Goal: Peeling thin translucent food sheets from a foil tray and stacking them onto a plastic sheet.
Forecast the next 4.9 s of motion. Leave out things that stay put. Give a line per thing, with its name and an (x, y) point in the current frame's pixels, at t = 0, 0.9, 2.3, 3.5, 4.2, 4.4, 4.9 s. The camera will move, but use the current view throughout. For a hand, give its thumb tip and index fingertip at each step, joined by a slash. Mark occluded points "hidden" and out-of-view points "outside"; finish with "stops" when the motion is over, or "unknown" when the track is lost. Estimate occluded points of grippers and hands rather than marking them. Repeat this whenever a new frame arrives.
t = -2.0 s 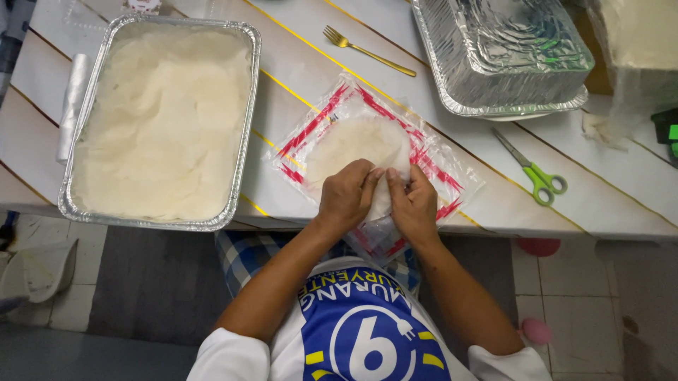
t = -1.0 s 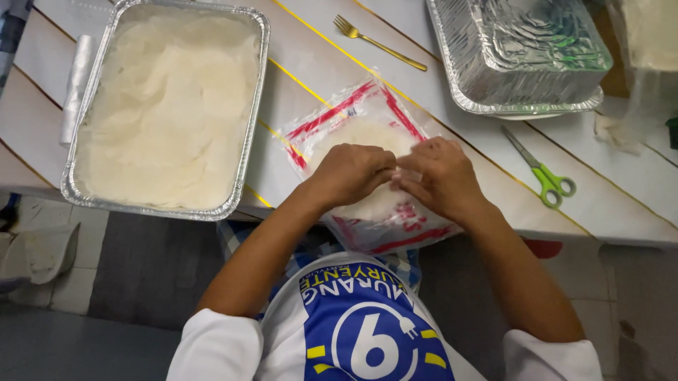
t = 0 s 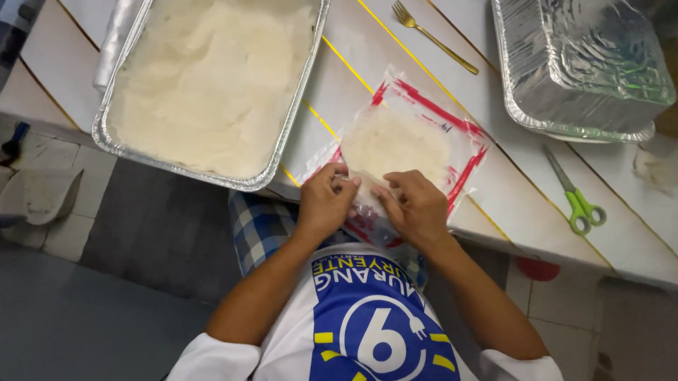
left hand: (357, 181)/(351, 174) (362, 177)/(362, 186) (366, 167)/(362, 169) (373, 174)/(369, 171) (374, 190)/(369, 184) stops
right hand: (376, 189)/(387, 181) (392, 170)/(395, 179) (381, 166)/(387, 170) (393, 184)/(401, 188) (405, 170)/(407, 178) (390, 191)/(402, 183) (400, 189)/(403, 185)

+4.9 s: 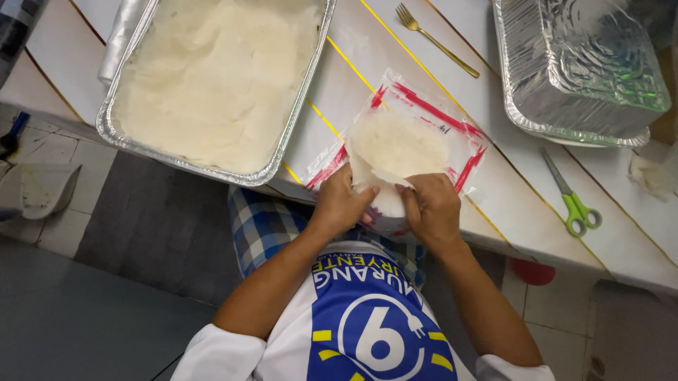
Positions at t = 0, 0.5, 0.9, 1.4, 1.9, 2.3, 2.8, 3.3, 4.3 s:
stack of round translucent wrappers: (397, 159) (400, 158) (406, 165) (416, 164) stops
clear plastic sheet with red border: (395, 164) (403, 163) (411, 165) (420, 164) stops
left hand: (375, 187)/(370, 178) (375, 189)/(349, 151) (403, 181)/(402, 178) (423, 184)/(420, 174) (424, 175)/(415, 174) (435, 174)/(428, 170) (424, 162)/(413, 169) (420, 164)/(411, 171) (421, 157)/(409, 167)
right hand: (402, 187)/(405, 182) (409, 189)/(408, 183) (430, 194)/(462, 178) (433, 190)/(457, 173) (435, 183)/(444, 173) (442, 178)/(442, 173) (451, 176)/(444, 186) (450, 177)/(446, 183) (446, 170)/(445, 169)

